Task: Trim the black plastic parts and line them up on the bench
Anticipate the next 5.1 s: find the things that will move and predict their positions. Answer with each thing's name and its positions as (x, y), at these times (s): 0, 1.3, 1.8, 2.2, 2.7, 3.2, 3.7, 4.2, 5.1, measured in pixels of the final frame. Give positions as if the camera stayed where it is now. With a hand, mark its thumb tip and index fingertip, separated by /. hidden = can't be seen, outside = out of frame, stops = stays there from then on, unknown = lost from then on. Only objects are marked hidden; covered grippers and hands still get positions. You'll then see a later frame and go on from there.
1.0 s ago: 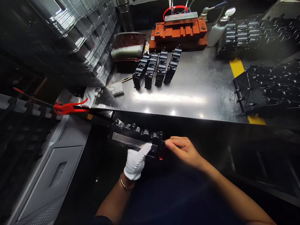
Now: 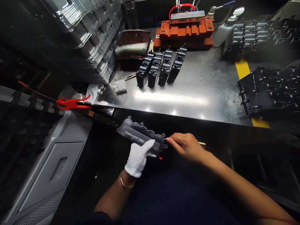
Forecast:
black plastic housing: (142, 136) (152, 137) (155, 140) (150, 136) (154, 138) (157, 145) (154, 141) (157, 155) (158, 155)
slim metal trimming knife: (185, 141) (191, 136) (190, 140) (189, 139) (189, 141) (181, 140) (173, 139) (169, 146) (170, 142)
left hand: (154, 140)/(153, 137) (160, 140)/(162, 138) (162, 143)/(163, 141) (154, 137)/(156, 136) (159, 141)/(161, 139) (155, 135)/(159, 140) (150, 132)/(149, 137) (159, 144)/(153, 150) (159, 142)/(154, 150)
right hand: (167, 140)/(170, 147) (171, 145)/(179, 150) (172, 152)/(182, 156) (172, 149)/(179, 153) (172, 154)/(181, 157) (168, 159)/(160, 144) (163, 139)/(161, 131) (170, 148)/(160, 143) (170, 141)/(172, 150)

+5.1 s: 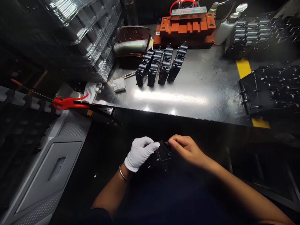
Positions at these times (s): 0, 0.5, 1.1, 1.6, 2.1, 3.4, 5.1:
black plastic housing: (158, 156) (159, 157) (159, 157) (161, 157) (160, 154) (155, 150) (170, 122)
slim metal trimming knife: (170, 143) (169, 149) (172, 148) (184, 148) (182, 144) (184, 143) (194, 136)
left hand: (159, 143)/(154, 150) (161, 144)/(155, 151) (160, 143)/(155, 149) (163, 144)/(156, 150) (159, 137)/(155, 145) (155, 128)/(153, 140) (153, 125)/(156, 121)
right hand: (170, 142)/(172, 151) (169, 148)/(175, 159) (173, 148)/(175, 158) (173, 168)/(182, 161) (169, 154)/(180, 155) (170, 140)/(169, 145) (180, 133)/(179, 122)

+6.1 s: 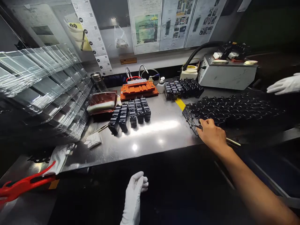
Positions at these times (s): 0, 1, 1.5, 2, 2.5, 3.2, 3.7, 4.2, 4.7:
black plastic housing: (194, 120) (147, 180) (146, 180) (146, 179) (145, 179) (146, 178) (147, 178) (147, 178) (149, 189)
slim metal trimming knife: (226, 139) (161, 151) (167, 150) (168, 151) (170, 159) (170, 158) (172, 160) (173, 166) (167, 165)
left hand: (143, 175)/(143, 173) (145, 179)/(146, 170) (145, 180)/(146, 170) (143, 182)/(142, 169) (142, 182)/(140, 168) (143, 180)/(140, 168) (143, 180)/(140, 168) (143, 180)/(141, 168) (145, 203)/(148, 185)
right hand: (198, 127)/(200, 123) (152, 149)/(150, 151) (150, 151)/(154, 154) (151, 151)/(154, 154) (153, 163)/(157, 165) (154, 162)/(156, 163) (155, 162)/(157, 164) (156, 166)/(157, 168) (157, 171)/(158, 168)

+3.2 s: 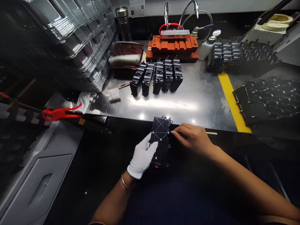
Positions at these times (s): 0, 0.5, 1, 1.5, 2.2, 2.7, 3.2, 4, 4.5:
black plastic housing: (160, 141) (161, 141) (161, 142) (162, 151) (138, 140) (140, 148) (141, 157) (122, 138) (97, 156)
slim metal trimming knife: (195, 133) (196, 135) (194, 140) (189, 137) (176, 143) (158, 162) (172, 144) (152, 149) (159, 145)
left hand: (158, 142)/(156, 132) (158, 142)/(156, 132) (158, 142)/(156, 132) (157, 159)/(161, 147) (147, 147)/(145, 144) unknown
right hand: (174, 131)/(174, 133) (175, 131)/(175, 134) (175, 135)/(174, 137) (175, 139)/(175, 137) (170, 135)/(167, 135) (156, 161)/(152, 157) (165, 143)/(163, 138) (153, 149)/(151, 150) (158, 146)/(157, 150)

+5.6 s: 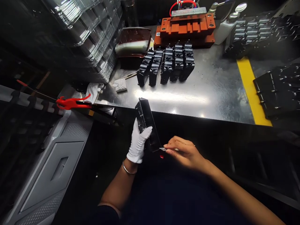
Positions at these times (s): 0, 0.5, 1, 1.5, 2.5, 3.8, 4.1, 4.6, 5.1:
black plastic housing: (148, 124) (161, 138) (159, 150) (166, 147) (165, 139) (168, 148) (168, 152) (165, 152) (166, 149)
slim metal trimming knife: (176, 148) (191, 124) (203, 129) (193, 124) (201, 134) (204, 140) (187, 147) (193, 142) (195, 140)
left hand: (152, 125)/(147, 115) (164, 150)/(164, 128) (157, 159)/(166, 142) (162, 157)/(167, 142) (164, 147)/(160, 132) (163, 153)/(163, 140) (163, 156)/(168, 148) (162, 155)/(165, 144) (164, 150)/(167, 140)
right hand: (168, 151)/(163, 149) (183, 122)/(179, 120) (188, 139)/(183, 139) (185, 122)/(179, 125) (181, 142)/(185, 137) (186, 139)/(186, 144) (186, 149)/(199, 157) (182, 170)/(188, 154) (178, 160)/(188, 149)

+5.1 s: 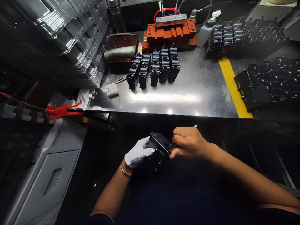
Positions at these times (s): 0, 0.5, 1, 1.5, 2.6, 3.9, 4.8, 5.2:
black plastic housing: (158, 149) (158, 149) (143, 136) (146, 139) (151, 150) (148, 149) (147, 138) (146, 139)
slim metal trimming knife: (184, 137) (177, 141) (165, 140) (168, 132) (166, 136) (183, 139) (173, 133) (173, 135)
left hand: (156, 150)/(160, 140) (159, 153)/(160, 140) (141, 136)/(143, 132) (143, 138)/(146, 134) (145, 144)/(149, 142) (145, 140)/(152, 143) (145, 140)/(149, 131) (145, 140)/(150, 131)
right hand: (169, 158)/(179, 147) (169, 154)/(167, 146) (159, 138)/(156, 136) (166, 133)/(160, 132) (165, 136)/(166, 141) (174, 149)/(171, 139) (162, 133)/(161, 138) (161, 136)/(162, 139)

